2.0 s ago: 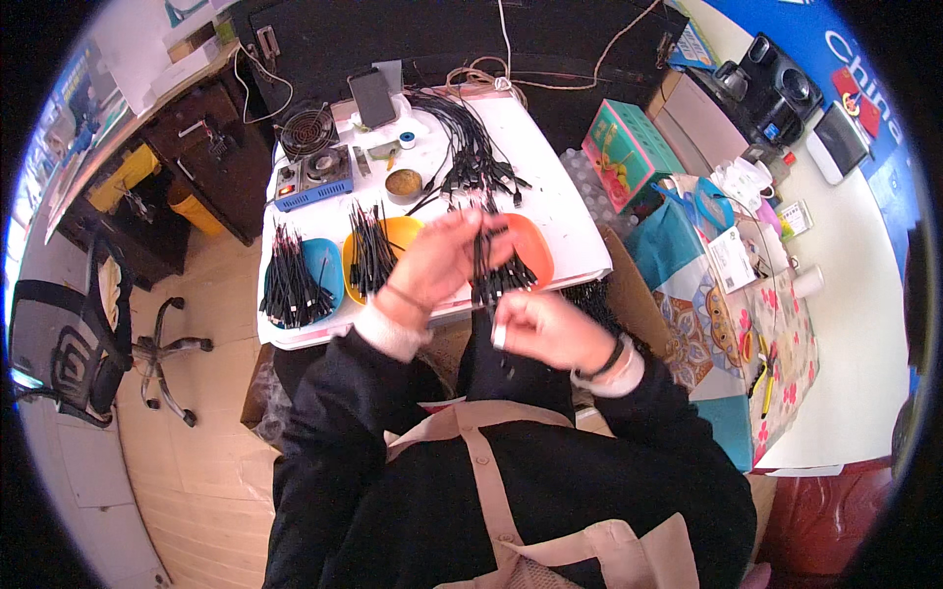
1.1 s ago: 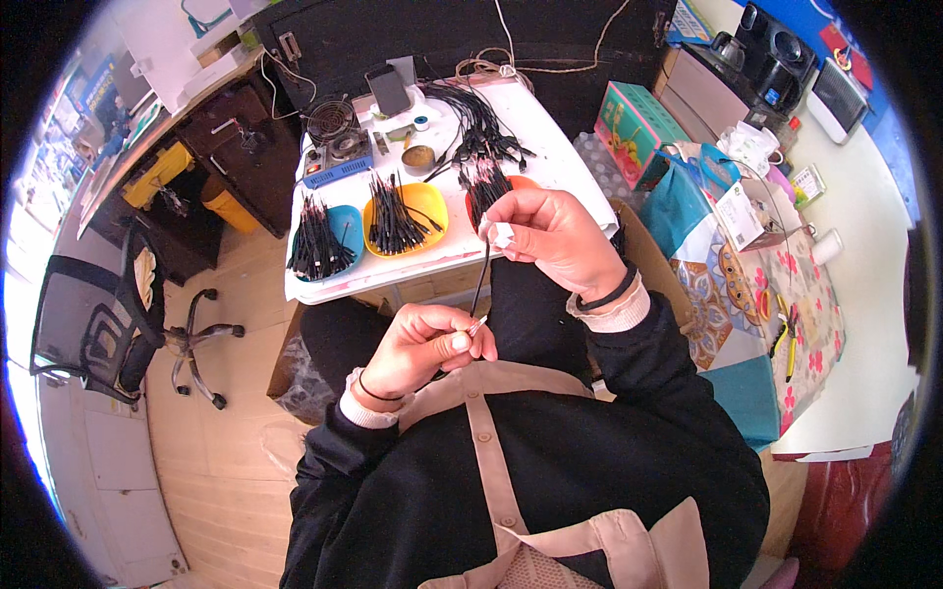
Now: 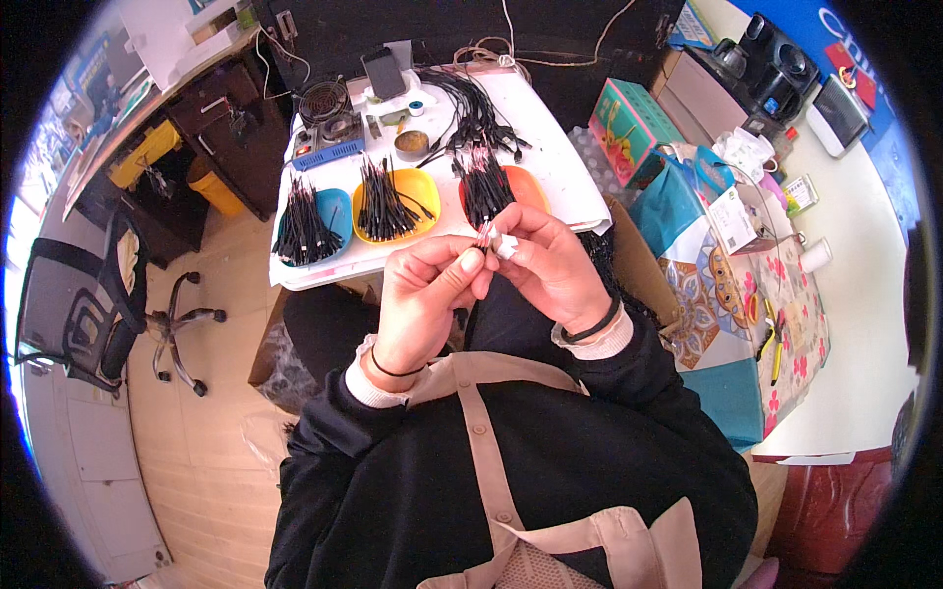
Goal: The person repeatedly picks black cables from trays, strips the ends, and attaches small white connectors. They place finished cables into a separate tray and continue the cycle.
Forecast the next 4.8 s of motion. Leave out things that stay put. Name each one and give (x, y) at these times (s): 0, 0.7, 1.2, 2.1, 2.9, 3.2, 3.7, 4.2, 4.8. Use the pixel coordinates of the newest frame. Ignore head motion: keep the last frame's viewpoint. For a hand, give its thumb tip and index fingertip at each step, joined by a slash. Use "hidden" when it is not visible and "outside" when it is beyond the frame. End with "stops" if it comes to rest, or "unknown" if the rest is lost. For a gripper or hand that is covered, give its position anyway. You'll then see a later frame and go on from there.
black cable bundle: (480, 256) (486, 263) (493, 276) (478, 278) (479, 301) (490, 295) (485, 295) (483, 311) (472, 325)
left hand: (475, 254)/(493, 259) (482, 267)/(496, 273) (490, 282)/(501, 289) (480, 281)/(489, 282) (478, 306)/(483, 316) (463, 326)/(477, 285) (473, 310)/(480, 292) (476, 319)/(484, 322) (465, 332)/(472, 327)
right hand: (506, 239)/(494, 236) (516, 253)/(500, 247) (513, 258)/(502, 253) (490, 262)/(503, 266) (507, 295)/(501, 282) (501, 287)/(501, 290) (506, 298)/(506, 283) (506, 307)/(496, 287) (518, 315)/(513, 290)

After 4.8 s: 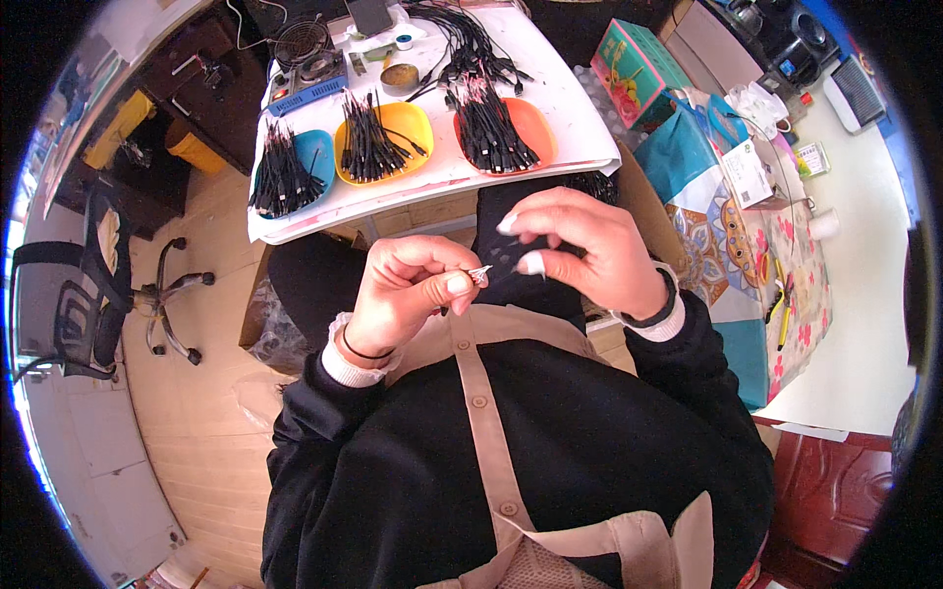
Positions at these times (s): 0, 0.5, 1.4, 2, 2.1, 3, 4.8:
black cable bundle: (474, 275) (493, 267) (472, 272) (465, 235) (459, 220) (393, 79) (306, 80)
left hand: (466, 283)/(474, 277) (473, 272)/(481, 262) (466, 273)/(483, 269) (462, 245)/(474, 233) (457, 230)/(469, 219) (385, 84)/(391, 81) (303, 80)/(300, 82)
right hand: (527, 263)/(521, 234) (502, 252)/(496, 269) (505, 267)/(499, 248) (484, 240)/(483, 218) (479, 224)/(478, 202) (487, 176)/(476, 170) (469, 190)/(459, 183)

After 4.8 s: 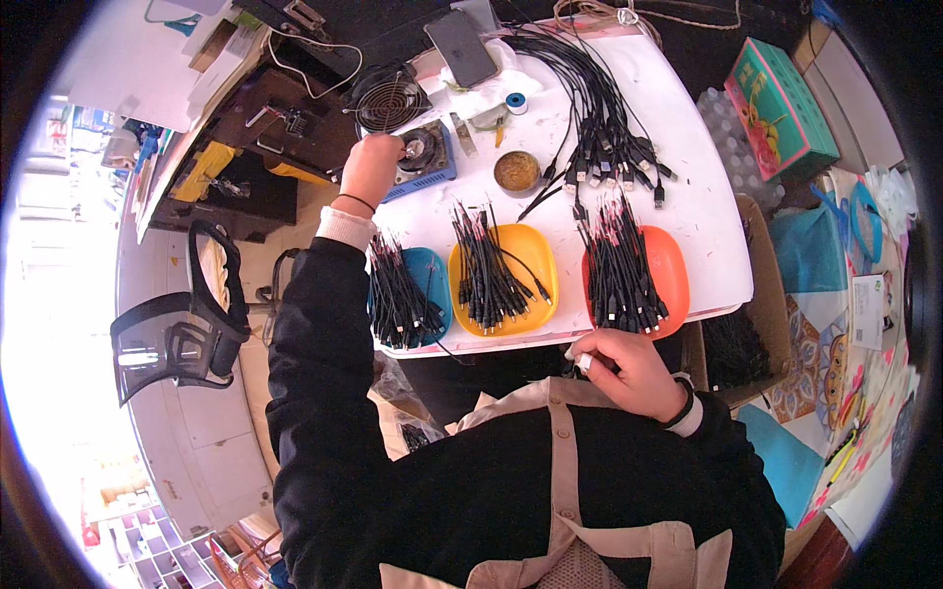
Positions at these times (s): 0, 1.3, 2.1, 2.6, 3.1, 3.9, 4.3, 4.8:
black cable bundle: (404, 150) (820, 370) hidden hidden hidden hidden hidden hidden
short black cable: hidden hidden hidden (426, 273) (419, 330) (478, 359) (501, 388) (502, 400)
short black cable: hidden hidden hidden hidden (512, 237) (483, 336) (507, 375) (506, 398)
left hand: (399, 151)/(397, 152) (606, 361)/(621, 271) (399, 285)/(395, 284) (432, 270)/(424, 274) (409, 298)/(416, 288) (447, 330)/(456, 322) (484, 355)/(493, 351) (489, 390)/(502, 387)
right hand: (587, 362)/(579, 353) (784, 398)/(775, 376) (763, 255)/(762, 251) (568, 296)/(573, 292) (508, 223)/(519, 231) (485, 346)/(498, 341) (516, 378)/(527, 368) (518, 391)/(508, 379)

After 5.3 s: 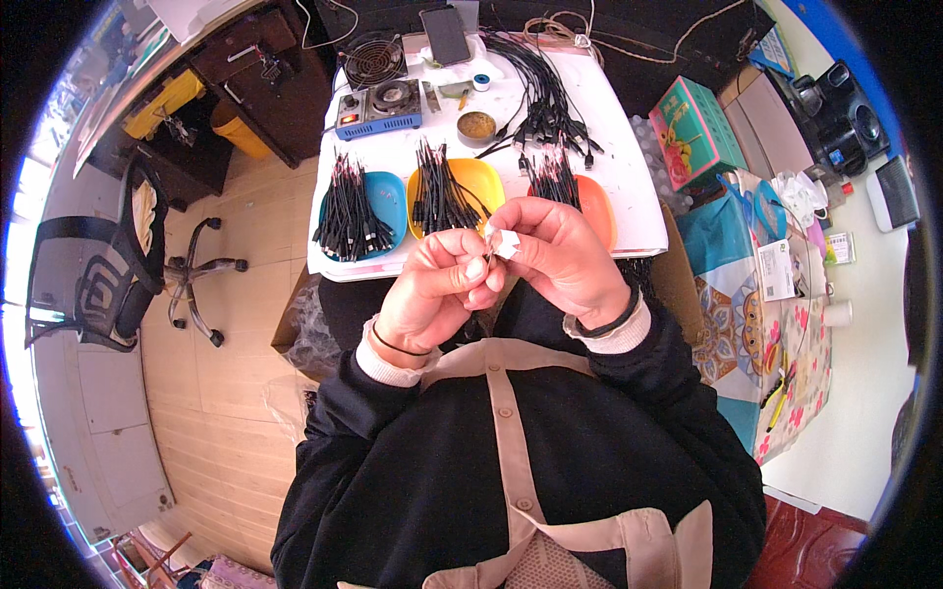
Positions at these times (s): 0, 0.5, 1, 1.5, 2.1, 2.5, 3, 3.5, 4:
short black cable: (486, 262) (485, 269) (492, 271) (511, 259) (506, 261) (520, 246) (512, 257) (533, 247) (539, 233)
short black cable: (489, 261) (488, 268) (495, 269) (513, 260) (507, 261) (522, 247) (513, 257) (535, 246) (540, 232)
short black cable: hidden hidden hidden hidden (572, 206) (557, 213) (540, 231) (539, 241) (543, 230)
left hand: (477, 261)/(482, 262) (474, 267)/(484, 264) (487, 271)/(496, 265) (505, 245)/(516, 244) (510, 235)/(521, 234) (518, 216)/(530, 205) (522, 227)/(531, 213) (533, 239)/(549, 246) (530, 229)/(545, 231)
right hand: (506, 236)/(490, 243) (500, 262)/(497, 251) (508, 253)/(501, 254) (580, 198)/(580, 199) (576, 196)/(578, 201) (569, 208)/(570, 202) (550, 225)/(548, 219) (551, 222)/(543, 221) (561, 225)/(558, 220)

